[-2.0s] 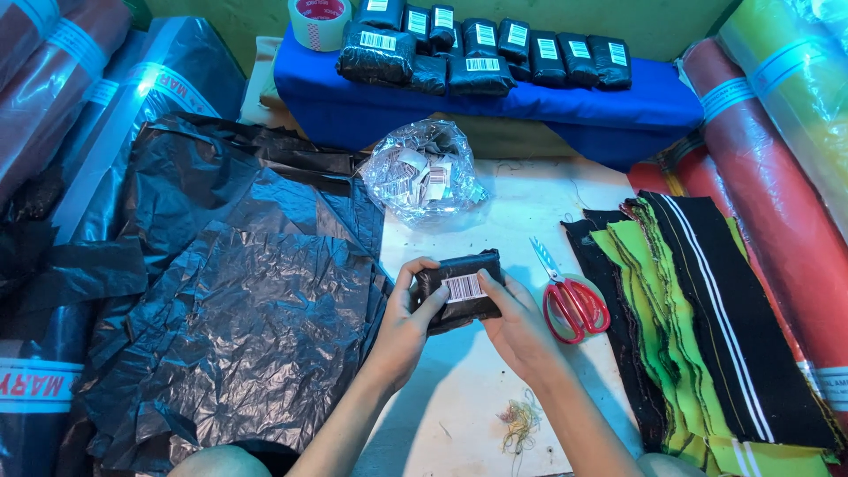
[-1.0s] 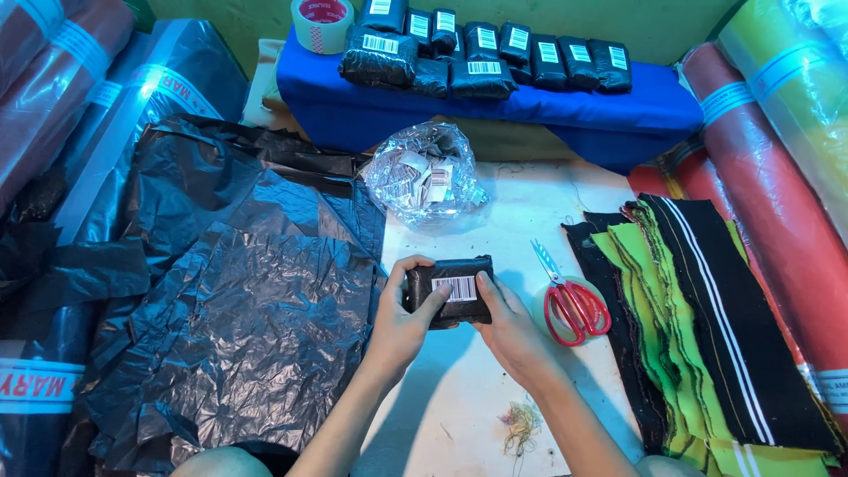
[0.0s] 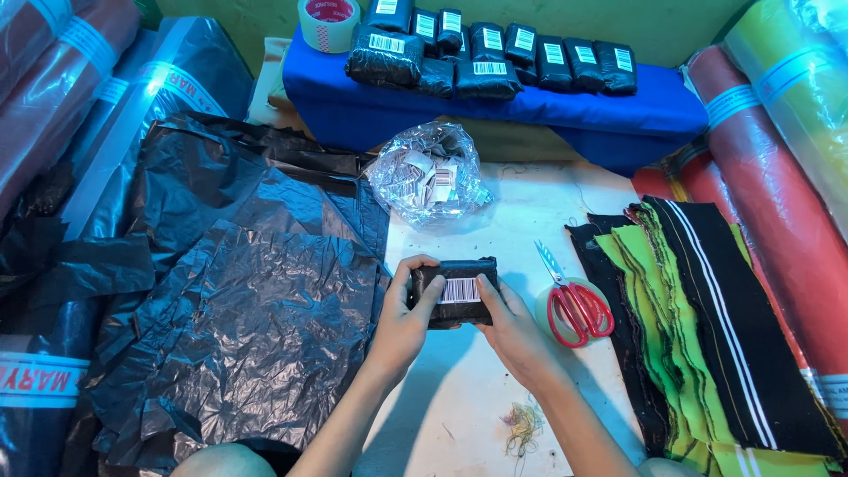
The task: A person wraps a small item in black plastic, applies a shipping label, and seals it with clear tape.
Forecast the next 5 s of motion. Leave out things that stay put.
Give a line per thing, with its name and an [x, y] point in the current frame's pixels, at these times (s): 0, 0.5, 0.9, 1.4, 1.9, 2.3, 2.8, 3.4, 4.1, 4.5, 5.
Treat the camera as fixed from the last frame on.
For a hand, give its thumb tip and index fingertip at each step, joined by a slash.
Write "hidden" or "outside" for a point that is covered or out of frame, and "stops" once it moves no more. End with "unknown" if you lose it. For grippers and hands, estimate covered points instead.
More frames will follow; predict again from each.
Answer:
black wrapped package with barcode label: [457, 293] [454, 293] [455, 293] [456, 293] [456, 294] [450, 288] [469, 269] [466, 284] [482, 266] [481, 268] [453, 314]
left hand: [441, 278]/[445, 263] [438, 277]/[448, 265] [445, 282]/[441, 264] [438, 280]/[441, 265] [444, 279]/[431, 246] [443, 281]/[397, 256] [403, 259]/[400, 255] [424, 277]/[419, 272] [432, 289]/[426, 280] [440, 301]/[438, 294] [445, 323]/[424, 292]
right hand: [476, 281]/[468, 268] [485, 279]/[463, 268] [479, 282]/[466, 269] [478, 284]/[467, 270] [475, 283]/[471, 271] [474, 281]/[470, 270] [488, 287]/[489, 283] [490, 280]/[497, 264] [480, 301]/[499, 281] [475, 296]/[479, 262] [464, 343]/[477, 294]

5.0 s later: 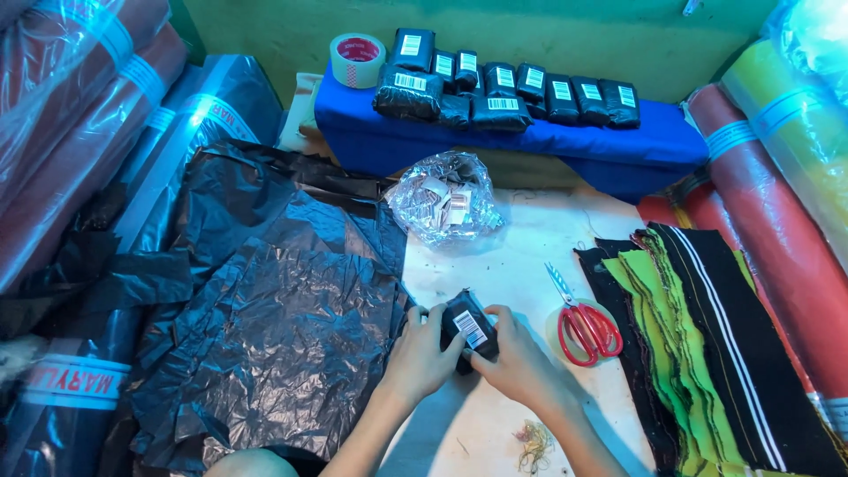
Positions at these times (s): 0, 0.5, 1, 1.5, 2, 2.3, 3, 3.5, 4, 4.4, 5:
black wrapped package with barcode label: [468, 330] [474, 312] [470, 312] [462, 305] [478, 319] [473, 303] [462, 294] [459, 283] [497, 158] [490, 94] [486, 94]
left hand: [460, 338]/[440, 308] [456, 306]/[456, 304] [460, 315]/[456, 306] [463, 317]/[453, 298] [475, 342]/[461, 299] [463, 298]/[439, 277] [445, 297]/[442, 282] [442, 283]/[429, 268] [467, 208]/[446, 170] [465, 149]/[465, 96] [455, 146]/[463, 102]
right hand: [478, 359]/[490, 311] [470, 342]/[487, 300] [474, 336]/[487, 296] [476, 323]/[484, 295] [492, 309]/[481, 299] [492, 303]/[490, 294] [489, 308]/[481, 301] [471, 322]/[478, 279] [503, 188]/[522, 155] [506, 121]/[511, 87] [503, 126]/[518, 91]

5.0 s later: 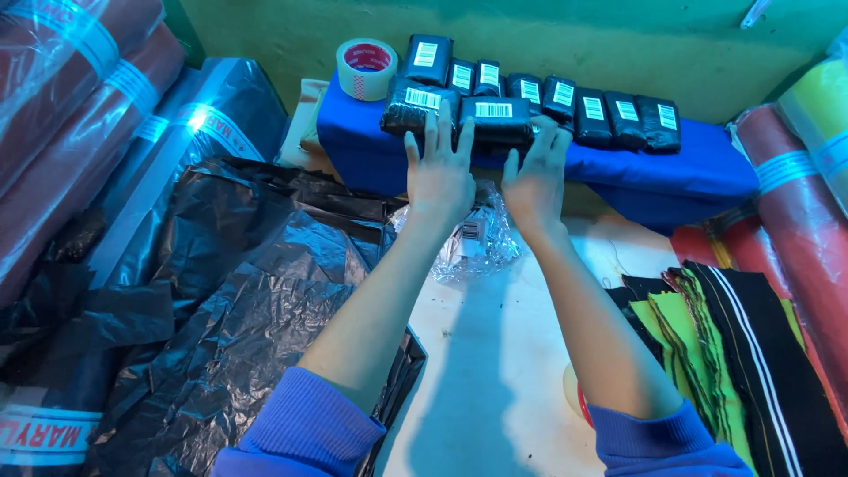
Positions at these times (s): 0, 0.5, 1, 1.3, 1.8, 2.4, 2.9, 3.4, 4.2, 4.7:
small black plastic sheet: hidden hidden hidden [314, 424] [325, 421] [434, 418] [480, 423] [485, 420] [467, 415] [479, 419]
red-handled scissors: [584, 397] [584, 397] [584, 397] [584, 397] [584, 397] [584, 397] [584, 397] [584, 397] [584, 397] [591, 380]
left hand: [460, 172]/[469, 122] [469, 276]/[456, 251] [436, 388]/[420, 408] [418, 378]/[409, 357] [378, 371]/[386, 357] [426, 371]/[427, 328] [414, 360]/[399, 336] [427, 357]/[406, 333] [452, 406]/[462, 370] [495, 463]/[498, 398]
right hand: [515, 151]/[533, 112] [473, 222]/[487, 202] [461, 412]/[473, 426] [455, 408]/[459, 422] [454, 416]/[460, 422] [504, 372]/[488, 359] [534, 352]/[533, 336] [531, 344]/[540, 333] [569, 350]/[589, 327] [592, 386]/[611, 370]

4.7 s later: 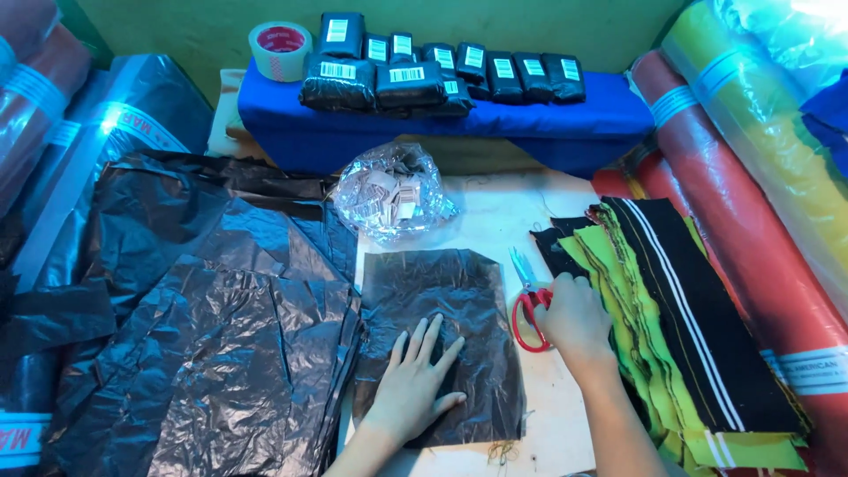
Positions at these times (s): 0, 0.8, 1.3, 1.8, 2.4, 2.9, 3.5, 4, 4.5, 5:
red-handled scissors: [533, 302] [475, 288] [469, 279] [488, 261] [475, 270] stops
clear tape roll with red core: [545, 320] [545, 320] [545, 320] [545, 320] [487, 279] [411, 306] [426, 316] [423, 317] [420, 303] [409, 299]
left hand: [462, 395]/[459, 338] [454, 412]/[454, 341] [452, 414]/[455, 329] [452, 417]/[450, 333] [469, 363]/[435, 281] [435, 341]/[392, 267] [451, 352]/[399, 290] [458, 345]/[403, 286] [441, 326]/[389, 267] [410, 308]/[384, 268]
right hand: [538, 313]/[553, 297] [511, 306]/[535, 305] [467, 318]/[465, 290] [458, 303]/[480, 273] [483, 292]/[502, 260] [427, 340]/[427, 273] [436, 323]/[447, 280] [445, 308]/[449, 287] [451, 304]/[446, 272] [428, 328]/[452, 288]

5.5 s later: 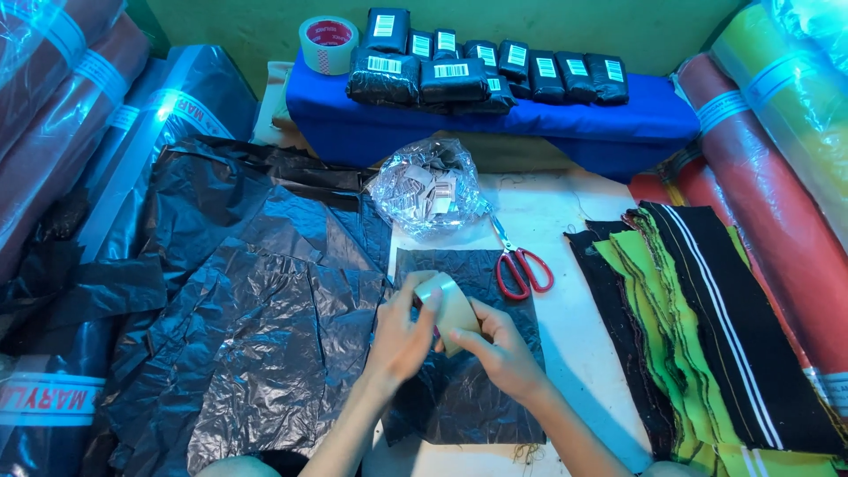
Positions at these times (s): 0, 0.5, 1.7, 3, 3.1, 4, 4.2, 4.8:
left hand: [435, 296]/[435, 276] [451, 305]/[444, 274] [469, 346]/[449, 265] [437, 298]/[423, 267] [437, 297]/[425, 272] [449, 307]/[434, 278] stops
right hand: [453, 332]/[436, 311] [466, 324]/[449, 317] [467, 313]/[450, 299] [457, 322]/[445, 309] [457, 327]/[448, 311] [467, 324]/[451, 315] stops

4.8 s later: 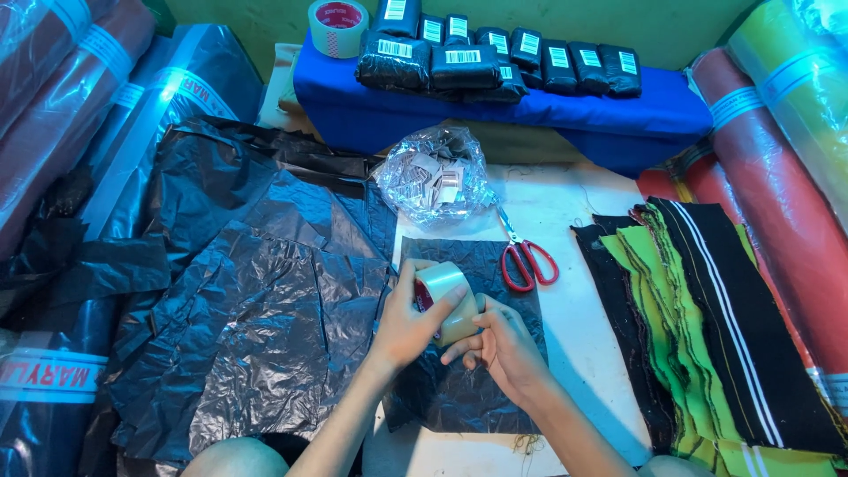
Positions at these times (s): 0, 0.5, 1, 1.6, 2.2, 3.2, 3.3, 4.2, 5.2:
clear tape roll with red core: [447, 302] [454, 296] [451, 297] [473, 307] [475, 296] [456, 305] [458, 308] [460, 324] [445, 322]
left hand: [456, 299]/[438, 270] [473, 328]/[439, 250] [471, 305]/[439, 249] [502, 312]/[453, 252] [503, 306]/[458, 243] [470, 319]/[459, 265] [473, 318]/[459, 270] [481, 332]/[453, 265] [452, 331]/[431, 278]
right hand: [475, 315]/[457, 302] [485, 302]/[467, 301] [484, 293]/[463, 288] [497, 297]/[492, 310] [506, 281]/[489, 305] [491, 290]/[465, 317] [491, 284]/[465, 315] [478, 322]/[502, 343] [474, 324]/[460, 331]

